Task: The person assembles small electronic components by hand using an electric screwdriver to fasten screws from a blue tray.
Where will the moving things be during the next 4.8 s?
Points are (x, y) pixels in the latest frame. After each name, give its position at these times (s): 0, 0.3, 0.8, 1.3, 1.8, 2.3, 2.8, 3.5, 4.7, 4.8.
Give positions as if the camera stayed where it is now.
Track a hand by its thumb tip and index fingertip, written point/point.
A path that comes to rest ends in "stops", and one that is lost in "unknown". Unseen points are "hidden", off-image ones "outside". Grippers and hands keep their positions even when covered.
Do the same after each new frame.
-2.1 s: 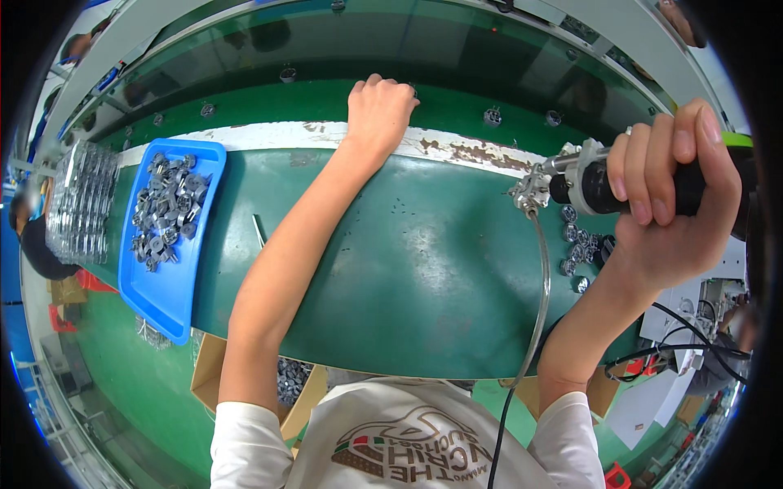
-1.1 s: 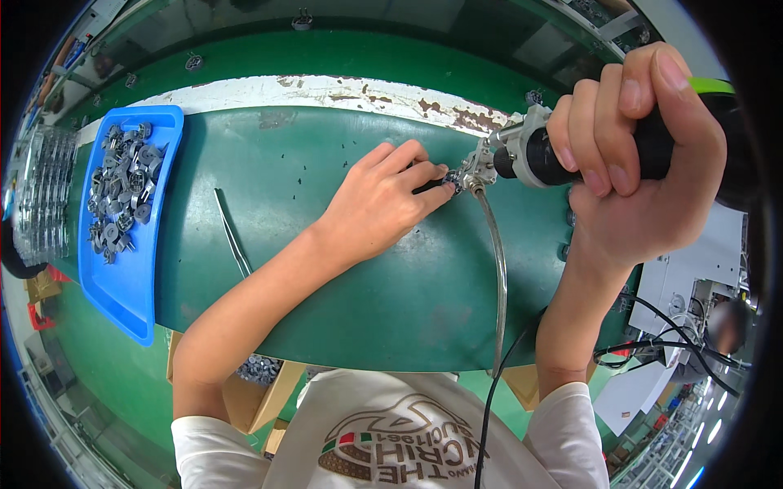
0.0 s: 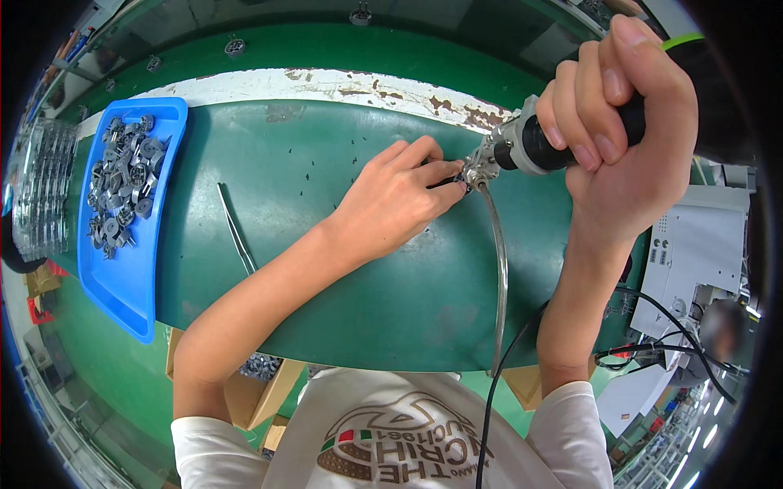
black electric screwdriver: (593, 130) (652, 177) (611, 155) (594, 144) (586, 129) (686, 209) (690, 195) (660, 176) (582, 147) (585, 147)
small round gray component: (462, 178) (457, 170) (455, 163) (455, 163) (451, 163) (147, 154) hidden hidden hidden hidden
small round gray component: (235, 48) (235, 48) (235, 48) (235, 48) (235, 48) (235, 48) (360, 41) (469, 187) (461, 180) (461, 180)
left hand: (440, 201)/(452, 189) (441, 188)/(449, 178) (439, 181)/(446, 170) (440, 181)/(447, 170) (445, 179)/(450, 169) (141, 173)/(138, 158) (361, 61)/(349, 52) (444, 205)/(458, 193) (429, 200)/(450, 189) (428, 200)/(449, 189)

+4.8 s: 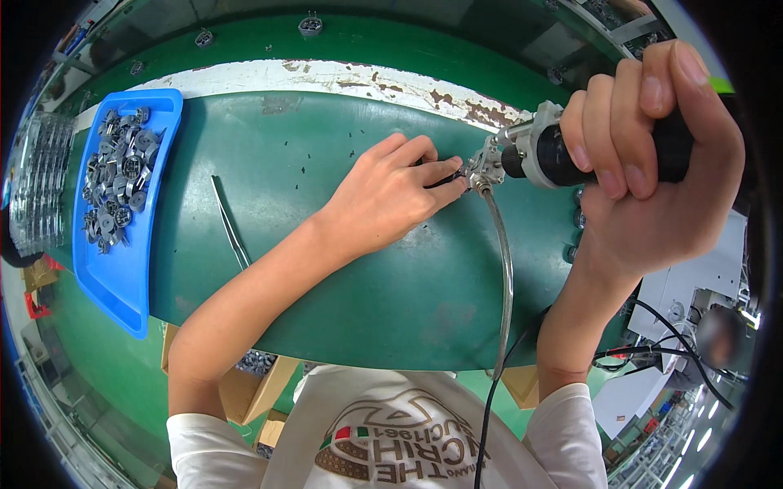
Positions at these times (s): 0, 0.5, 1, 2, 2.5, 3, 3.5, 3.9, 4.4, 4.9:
black electric screwdriver: (596, 147) (587, 142) (597, 135) (600, 138) (596, 133) (601, 133) (674, 201) (684, 199) (685, 180) (647, 176)
small round gray component: (462, 176) (462, 175) (467, 174) (452, 152) (454, 153) (459, 155) (265, 103) hidden hidden hidden
small round gray component: (204, 39) (204, 39) (204, 39) (204, 39) (204, 39) (204, 39) (204, 39) (204, 39) (404, 36) (471, 180)
left hand: (428, 196)/(450, 185) (428, 198)/(449, 185) (432, 197)/(452, 183) (432, 170)/(448, 155) (435, 170)/(449, 153) (439, 173)/(451, 157) (287, 122)/(296, 100) (182, 125)/(177, 105) (391, 51)/(386, 45) (433, 200)/(456, 186)
right hand: (697, 61)/(660, 90) (685, 53)/(647, 91) (699, 67)/(670, 116) (690, 59)/(660, 87) (677, 51)/(647, 92) (671, 51)/(646, 107) unknown

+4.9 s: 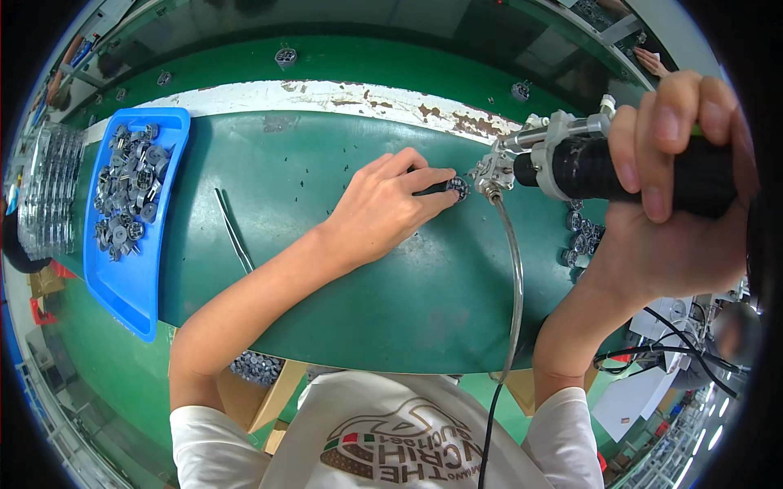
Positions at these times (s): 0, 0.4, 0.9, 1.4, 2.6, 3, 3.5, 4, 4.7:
black electric screwdriver: (612, 167) (574, 156) (560, 151) (563, 135) (575, 141) (568, 134) (592, 141) (681, 207) (699, 196)
small round gray component: (456, 188) (452, 185) (450, 183) (454, 182) (442, 166) (439, 166) (448, 166) (130, 170) hidden
small round gray component: (164, 78) (164, 78) (164, 78) (164, 78) (164, 78) (164, 78) (164, 78) (164, 78) (316, 57)
left hand: (426, 209)/(448, 195) (425, 208)/(446, 193) (424, 208)/(448, 191) (424, 208)/(449, 191) (425, 185)/(437, 169) (426, 185)/(438, 169) (432, 182)/(441, 168) (178, 159)/(165, 145) (337, 66)/(320, 55)

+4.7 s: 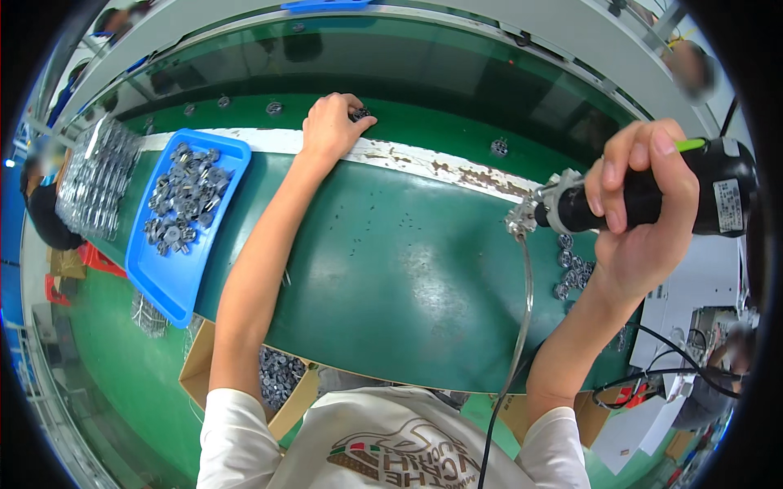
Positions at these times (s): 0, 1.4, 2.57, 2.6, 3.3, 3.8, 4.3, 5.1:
black electric screwdriver: (630, 198) (524, 188) (551, 208) (549, 209) (521, 177) (518, 176) (511, 176) (529, 162)
small round gray component: (358, 114) (460, 221) stops
left hand: (375, 123)/(361, 112) (450, 232)/(459, 209) stops
right hand: (666, 130)/(638, 150) (597, 130)/(561, 139) (633, 151)/(602, 165) (644, 159)/(613, 168) (595, 122)/(566, 126) (590, 120)/(559, 124) (582, 118)/(550, 124) (588, 94)/(566, 99)

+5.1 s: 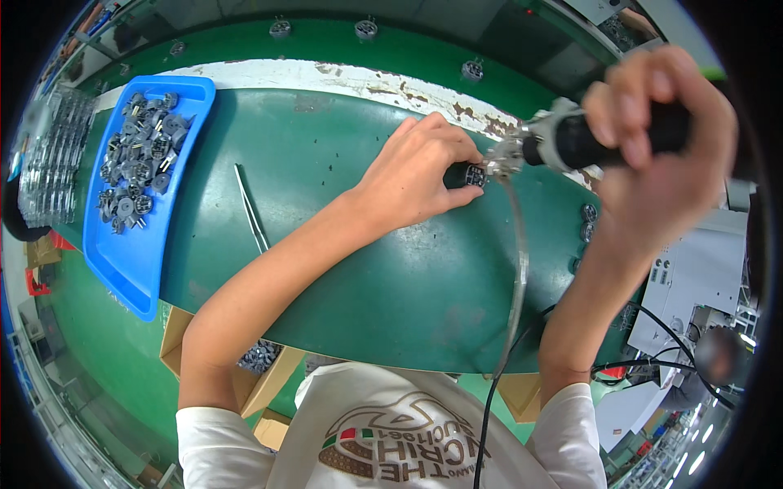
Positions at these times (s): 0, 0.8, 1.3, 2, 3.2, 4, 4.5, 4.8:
black electric screwdriver: (612, 136) (696, 187) (697, 187) (613, 154) (657, 188) (611, 153) (609, 151) (601, 144)
small round gray component: (280, 27) (280, 27) (451, 75) (473, 180) (467, 170) stops
left hand: (467, 191)/(469, 162) (276, 63)/(256, 43) (416, 91)/(411, 65) (460, 195)/(465, 165) (460, 185)/(464, 160) stops

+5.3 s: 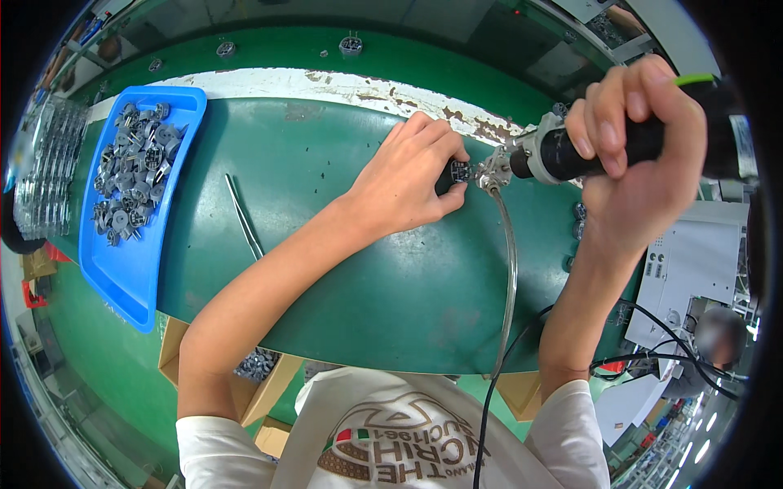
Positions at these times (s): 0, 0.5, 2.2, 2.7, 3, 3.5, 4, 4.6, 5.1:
black electric screwdriver: (599, 145) (680, 210) (612, 159) (599, 148) (591, 143) (630, 178) (605, 158) (592, 138) (678, 234)
small round gray component: (460, 171) (294, 119) hidden hidden hidden hidden hidden hidden hidden
small round gray component: (351, 45) (351, 45) (464, 186) (463, 185) (462, 186) (456, 170) (458, 170) (458, 171) (442, 161)
left hand: (454, 186)/(454, 159) (280, 141)/(278, 101) (451, 200)/(454, 172) (457, 201)/(456, 174) (456, 200)/(453, 174) (451, 180)/(457, 158) (453, 182)/(459, 155) (452, 186)/(458, 157) (435, 171)/(441, 147)

